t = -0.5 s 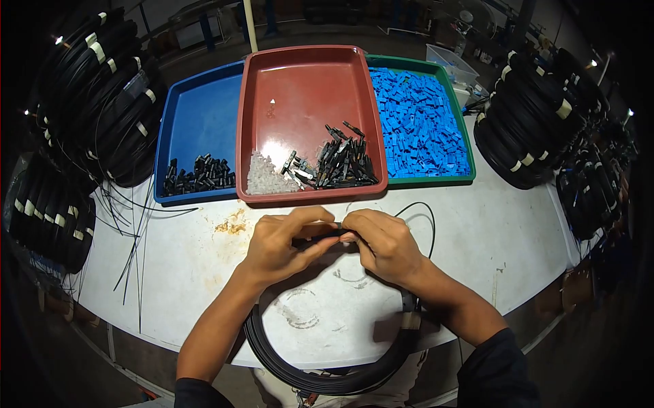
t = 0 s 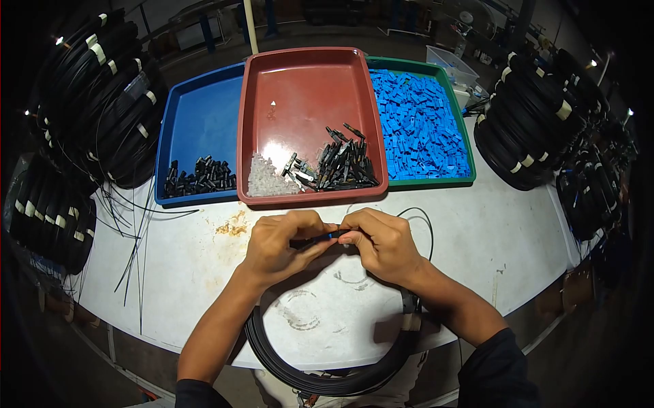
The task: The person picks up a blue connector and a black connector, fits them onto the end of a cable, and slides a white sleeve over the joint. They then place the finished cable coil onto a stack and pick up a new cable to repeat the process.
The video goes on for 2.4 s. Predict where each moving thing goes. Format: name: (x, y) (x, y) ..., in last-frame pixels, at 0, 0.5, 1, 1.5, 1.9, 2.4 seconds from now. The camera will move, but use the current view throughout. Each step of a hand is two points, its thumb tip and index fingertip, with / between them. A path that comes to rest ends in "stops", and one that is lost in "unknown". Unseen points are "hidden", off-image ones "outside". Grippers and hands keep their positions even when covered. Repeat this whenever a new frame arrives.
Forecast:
blue and black connector: (330, 236) (327, 234) (331, 227) (323, 216) hidden hidden
left hand: (330, 241)/(322, 227) (333, 240)/(317, 200) (335, 236)/(322, 200) (391, 340)/(382, 307) (422, 332)/(380, 310) (426, 321)/(399, 313)
right hand: (344, 236)/(344, 227) (348, 235)/(351, 227) (353, 227)/(355, 221) (362, 216)/(347, 202) (364, 228)/(353, 216) (386, 223)/(381, 213)

